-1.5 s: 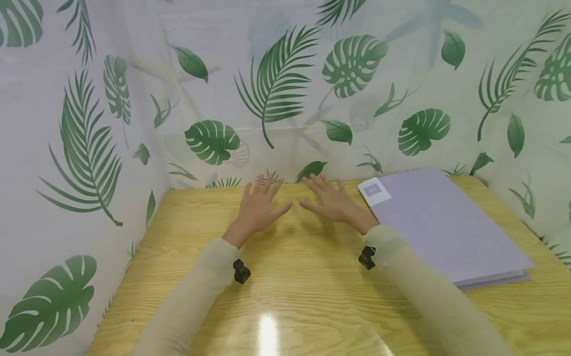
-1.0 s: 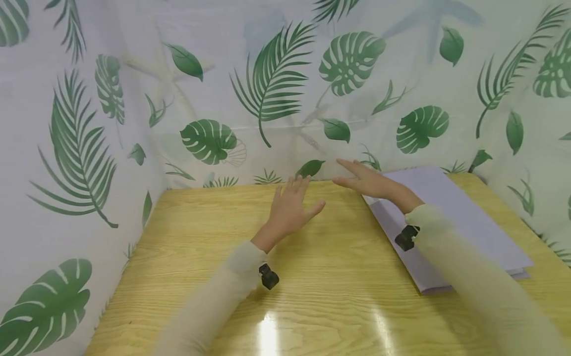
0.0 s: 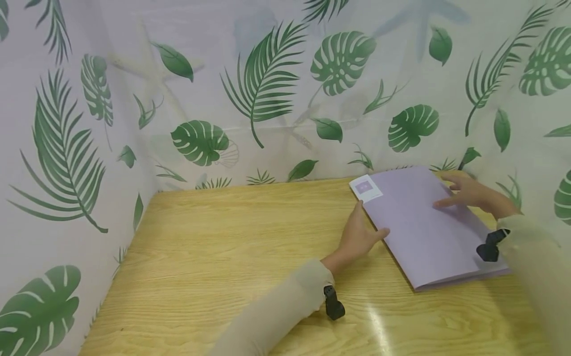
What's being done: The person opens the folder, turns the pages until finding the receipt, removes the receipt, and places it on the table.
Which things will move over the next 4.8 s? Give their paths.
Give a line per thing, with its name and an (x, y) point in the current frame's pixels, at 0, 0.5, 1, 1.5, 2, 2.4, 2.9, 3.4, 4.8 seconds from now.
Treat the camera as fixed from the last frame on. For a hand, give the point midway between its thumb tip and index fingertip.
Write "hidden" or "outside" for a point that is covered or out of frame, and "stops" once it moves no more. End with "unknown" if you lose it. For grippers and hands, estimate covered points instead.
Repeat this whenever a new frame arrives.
purple folder: (426, 226) (422, 227) (419, 227) (401, 226) (352, 222) (315, 218) (287, 220) (284, 222) (282, 222)
left hand: (375, 210) (380, 216) (379, 217) (363, 214) (318, 209) (285, 206) (260, 209) (256, 213) (282, 235)
right hand: (434, 189) (440, 200) (441, 200) (428, 199) (388, 195) (354, 197) (328, 200) (327, 203) (334, 223)

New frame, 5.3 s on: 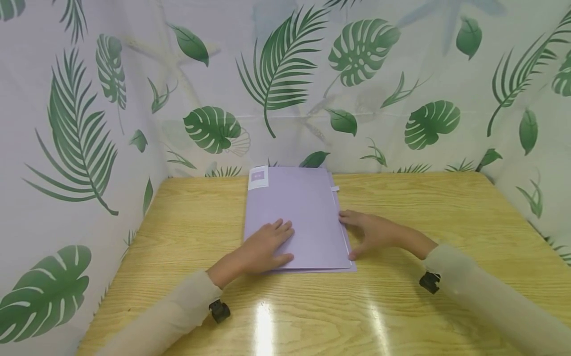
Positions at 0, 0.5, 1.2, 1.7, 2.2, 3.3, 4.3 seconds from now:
purple folder: (297, 217) (297, 217) (297, 215) (297, 214) (295, 209) (268, 197) (246, 214)
left hand: (301, 237) (313, 246) unknown

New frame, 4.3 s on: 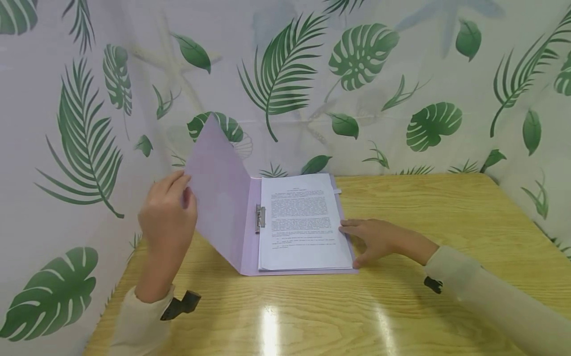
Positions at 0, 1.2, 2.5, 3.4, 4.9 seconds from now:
purple folder: (248, 216) (246, 225) (243, 224) (236, 221) (236, 221)
left hand: (203, 182) (187, 240) (217, 214) (298, 228) (297, 246)

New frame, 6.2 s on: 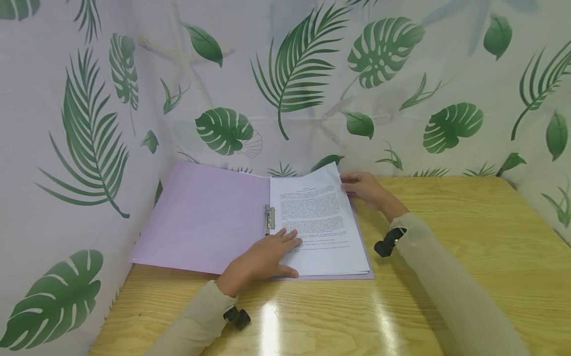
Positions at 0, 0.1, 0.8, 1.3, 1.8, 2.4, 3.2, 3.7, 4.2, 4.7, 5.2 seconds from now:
white printed page: (314, 222) (314, 221) (314, 219) (312, 220) (303, 220) (294, 215) (285, 211) (280, 214) (280, 215) (272, 213) (270, 213)
white printed page: hidden hidden hidden (344, 223) (344, 223) (344, 223) (344, 223) (344, 223) (344, 223) (344, 223) (337, 214)
right hand: (344, 182) (344, 182) (344, 187) (339, 193) (322, 201) (307, 204) (303, 204) (305, 201) (332, 184) (346, 183) (344, 188)

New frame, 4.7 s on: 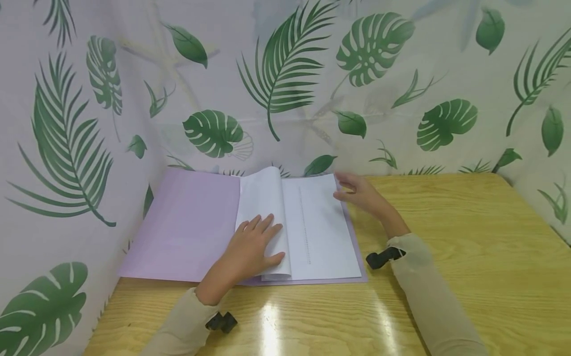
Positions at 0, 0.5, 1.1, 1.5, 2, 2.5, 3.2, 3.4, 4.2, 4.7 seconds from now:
white printed page: (264, 216) (262, 216) (257, 215) (247, 218) (239, 219) (235, 221) (230, 224) (228, 224) (223, 223) (223, 223)
left hand: (292, 234) (291, 237) (296, 239) (289, 242) (283, 244) (285, 237) (284, 242) (283, 243) unknown
right hand: (340, 183) (338, 189) (337, 191) (337, 190) (338, 184) (339, 186) (340, 191) (340, 190) (340, 192) (339, 196)

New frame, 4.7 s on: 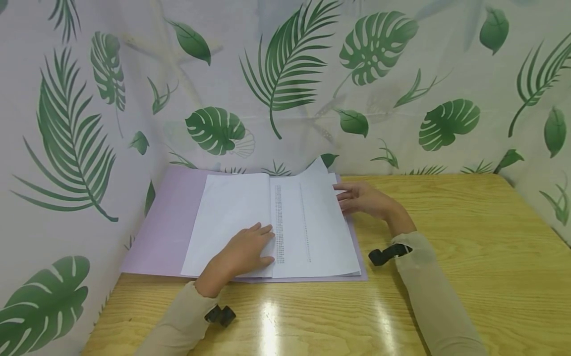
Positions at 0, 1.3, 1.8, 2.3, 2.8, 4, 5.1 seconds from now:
white printed page: (310, 222) (303, 215) (282, 212) (258, 214) (250, 215) (246, 213) (237, 218)
right hand: (340, 195) (316, 204) (298, 209) (293, 214) (289, 217) (296, 211) (331, 189)

